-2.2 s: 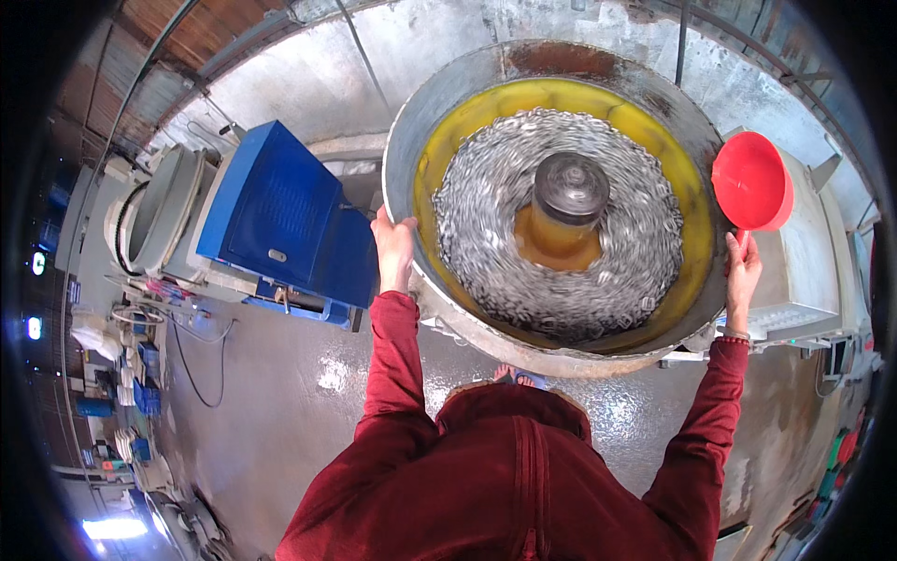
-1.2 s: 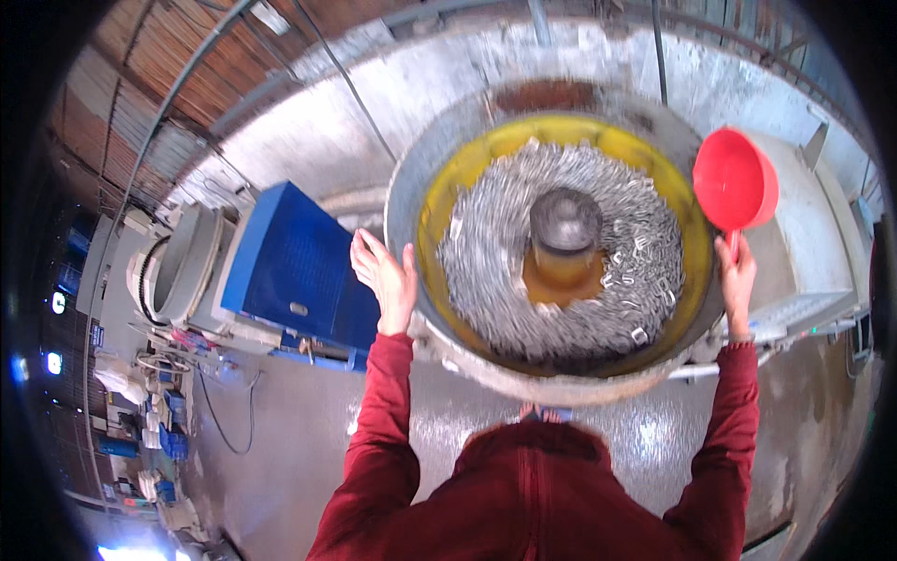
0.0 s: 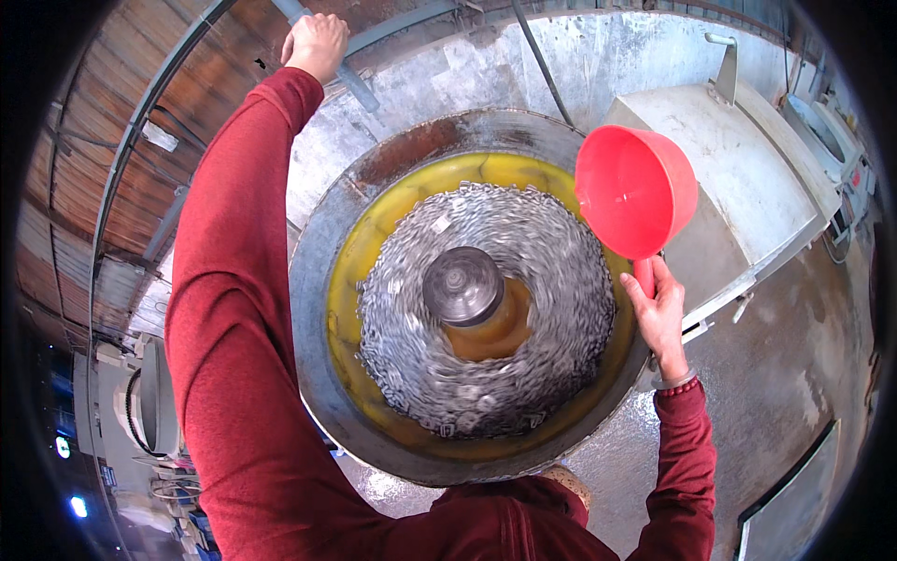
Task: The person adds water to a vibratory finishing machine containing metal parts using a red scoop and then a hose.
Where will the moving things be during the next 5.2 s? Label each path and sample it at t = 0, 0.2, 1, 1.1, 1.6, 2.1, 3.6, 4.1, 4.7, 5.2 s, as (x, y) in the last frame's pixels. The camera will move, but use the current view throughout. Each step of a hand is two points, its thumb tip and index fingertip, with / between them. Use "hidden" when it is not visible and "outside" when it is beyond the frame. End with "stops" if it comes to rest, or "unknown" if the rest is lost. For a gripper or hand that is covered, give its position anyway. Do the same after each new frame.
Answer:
red plastic scoop: (635, 194) (642, 192) (629, 186) (637, 183) (621, 180) (629, 179) (438, 168) (479, 173) (430, 215) (421, 184)
left hand: (343, 31)/(319, 46) (351, 27)/(325, 40) (323, 68)/(307, 89) (315, 109)/(296, 124) (310, 316)/(291, 318) (309, 327)/(298, 313) (315, 328)/(310, 323) (310, 332)/(308, 326) (312, 327)/(310, 324) (317, 330)/(314, 321)
right hand: (628, 272)/(638, 260) (631, 273)/(641, 260) (626, 266)/(636, 254) (633, 261)/(645, 249) (630, 249)/(634, 243) (638, 245)/(641, 245) (452, 172)/(456, 176) (524, 191)/(528, 190) (485, 236)/(482, 211) (437, 179)/(442, 186)

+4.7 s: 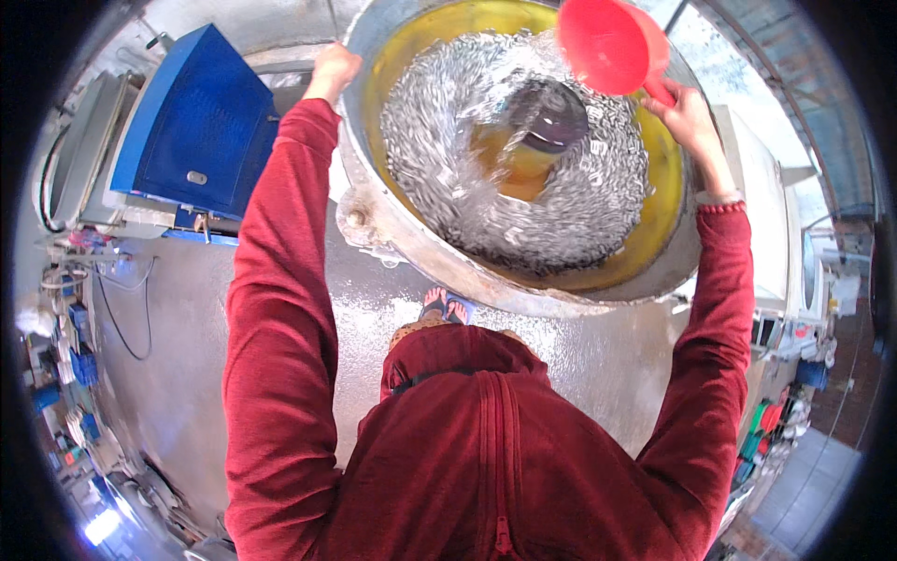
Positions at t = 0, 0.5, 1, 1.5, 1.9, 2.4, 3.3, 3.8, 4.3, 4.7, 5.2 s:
red plastic scoop: (612, 46) (572, 19) (578, 27) (507, 88) (600, 31) (572, 25) (680, 91) (688, 52) (589, 18) (592, 17) (527, 25)
right hand: (650, 98)/(653, 81) (591, 28)/(588, 35) (587, 40)/(593, 44) (566, 109)/(563, 89) (621, 52)/(626, 64) (591, 32)/(587, 41) (707, 128)/(712, 130) (698, 98)/(704, 97) (606, 19)/(604, 28) (610, 19)/(610, 24) (553, 46)/(564, 54)

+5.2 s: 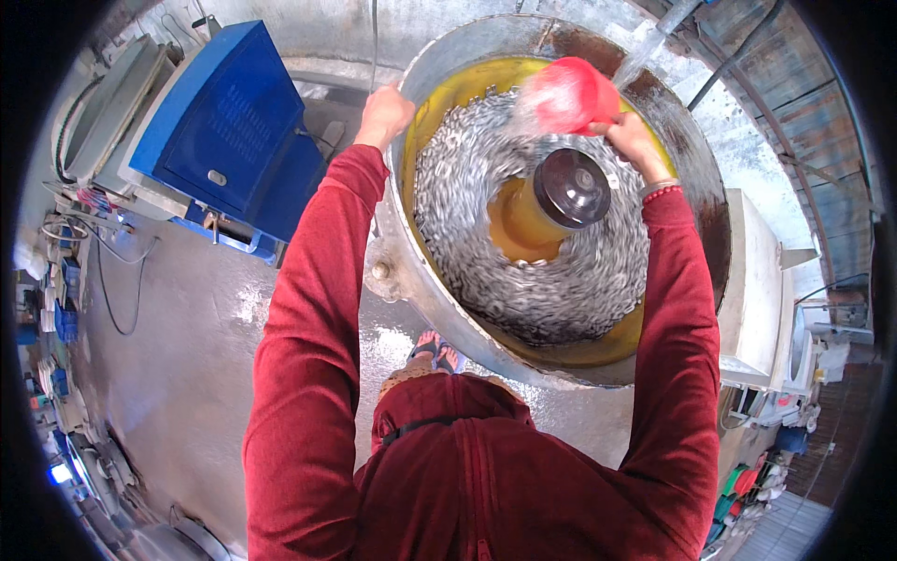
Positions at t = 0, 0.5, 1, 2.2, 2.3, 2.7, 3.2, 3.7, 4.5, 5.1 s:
red plastic scoop: (572, 97) (611, 120) (612, 114) (702, 231) (698, 225) (641, 122) (625, 92) (608, 105) (667, 131) (617, 96)
left hand: (402, 103)/(397, 83) (394, 104)/(392, 85) (400, 108)/(396, 88) (390, 103)/(390, 87) (389, 103)/(390, 87) (409, 101)/(405, 87) (417, 98)/(417, 91) (418, 93)/(411, 96) (396, 100)/(393, 89) (405, 107)/(406, 90)
right hand: (593, 123)/(601, 132) (635, 158)/(641, 152) (627, 117)/(627, 122) (726, 261)/(729, 260) (723, 256)/(726, 256) (655, 134)/(655, 143) (647, 102)/(639, 106) (629, 134)/(627, 140) (680, 167)/(688, 170) (637, 104)/(636, 108)

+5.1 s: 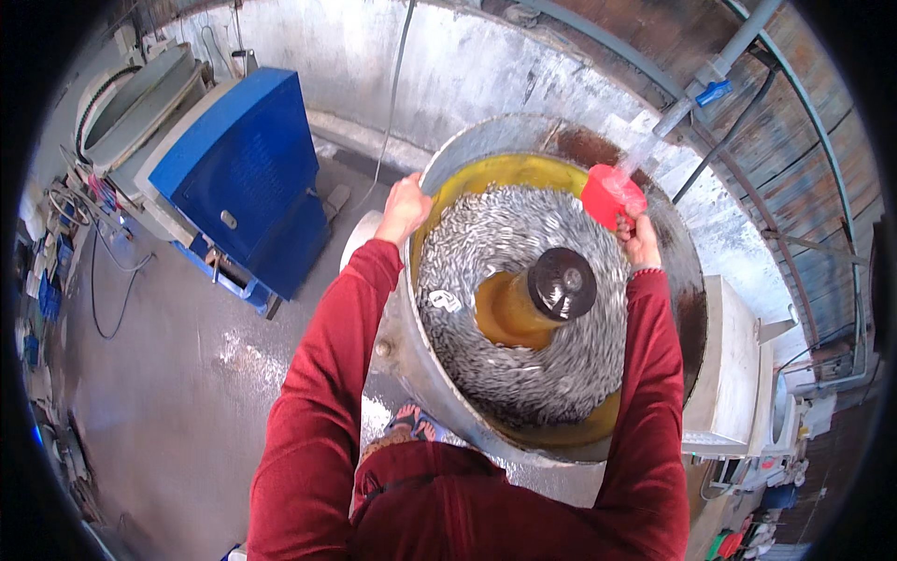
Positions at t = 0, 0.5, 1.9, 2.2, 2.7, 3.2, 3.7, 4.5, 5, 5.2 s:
red plastic scoop: (612, 198) (584, 194) (611, 200) (631, 210) (685, 321) (625, 343) (609, 346) (643, 365) (643, 379) (636, 368)
left hand: (422, 196)/(425, 179) (425, 195)/(427, 179) (422, 194)/(424, 175) (418, 193)/(419, 174) (410, 184)/(408, 169) (321, 193)/(311, 190) (369, 361)/(370, 364) (402, 362)/(397, 364) (361, 354)/(361, 352) (352, 347)/(356, 349)
right hand: (630, 206)/(629, 210) (591, 211)/(598, 214) (626, 207)/(623, 212) (639, 224)/(637, 228) (701, 348)/(709, 340) (612, 413)/(636, 395) (593, 410)/(614, 395) (596, 422)/(607, 417) (597, 431)/(616, 424) (595, 424)/(611, 414)

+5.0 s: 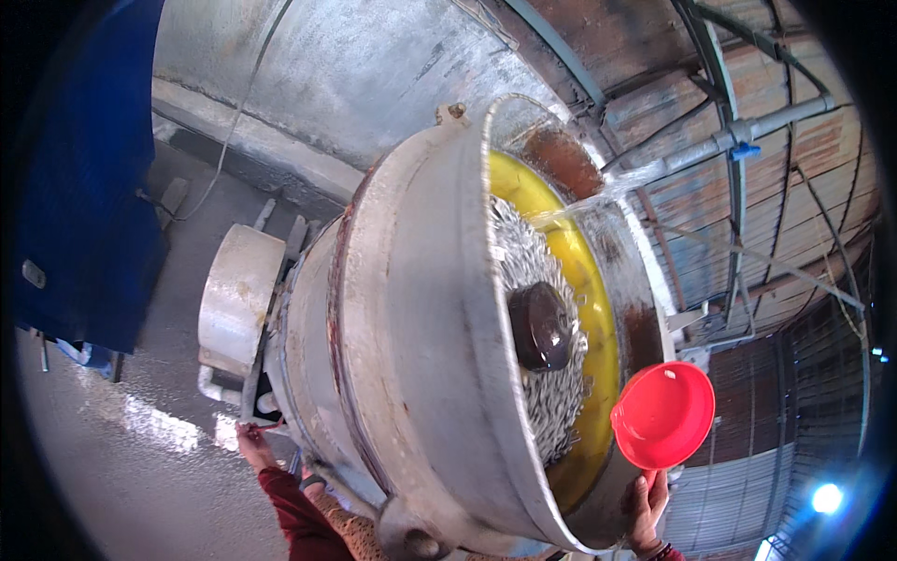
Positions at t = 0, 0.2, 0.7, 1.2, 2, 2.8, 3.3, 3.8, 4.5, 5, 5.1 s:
red plastic scoop: (663, 417) (657, 409) (661, 411) (675, 399) (683, 380) (683, 376) (686, 380) (681, 369) (696, 386) (688, 377) (686, 378)
left hand: (240, 424)/(239, 422) (230, 425)/(238, 428) (231, 422)/(225, 417) (171, 460)/(185, 420) (363, 288)/(280, 210) (347, 313)/(323, 269) (387, 349)/(356, 320) (324, 328)/(315, 314) (379, 356)/(360, 303) (394, 360)/(373, 310) (413, 364)/(392, 313)
right hand: (640, 477)/(642, 460) (636, 472)/(641, 456) (639, 477)/(639, 460) (667, 462)/(661, 447) (644, 429)/(654, 419) (643, 426)/(649, 418) (646, 428)/(651, 422) (641, 422)/(649, 412) (661, 419)/(670, 413) (655, 418)/(663, 410) (654, 417)/(663, 409)

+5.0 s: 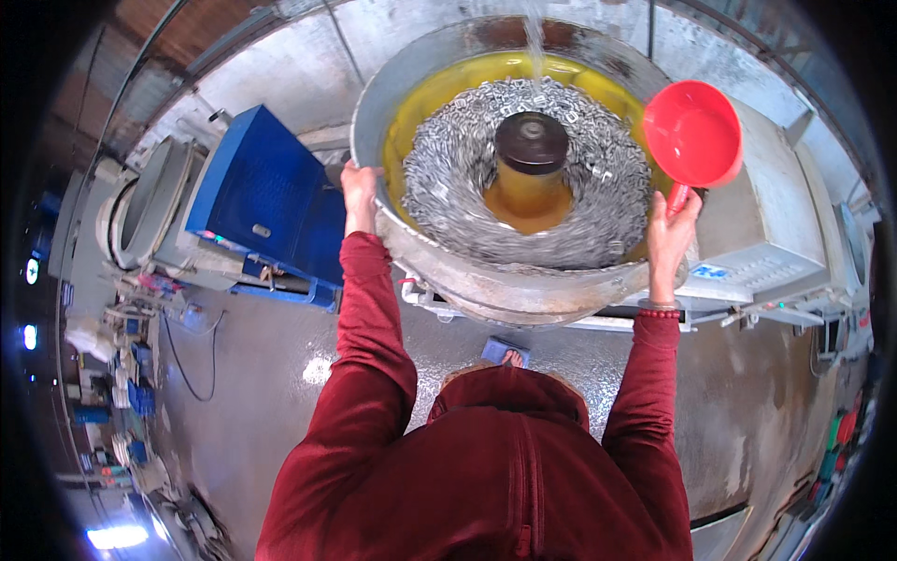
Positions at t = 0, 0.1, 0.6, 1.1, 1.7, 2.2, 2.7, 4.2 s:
red plastic scoop: (692, 136) (694, 139) (688, 137) (676, 133) (700, 140) (692, 137) (674, 134) (645, 128)
left hand: (382, 169)/(374, 156) (387, 167)/(378, 154) (386, 169)/(374, 154) (384, 170)/(374, 156) (382, 169)/(374, 157) (383, 171)/(375, 156) (382, 171)/(373, 159) (402, 152)/(388, 146)
right hand: (663, 194)/(689, 189) (664, 195)/(690, 190) (661, 195)/(687, 188) (655, 196)/(681, 187) (665, 194)/(693, 191) (662, 196)/(688, 187) (655, 197)/(677, 184) (640, 186)/(674, 174)

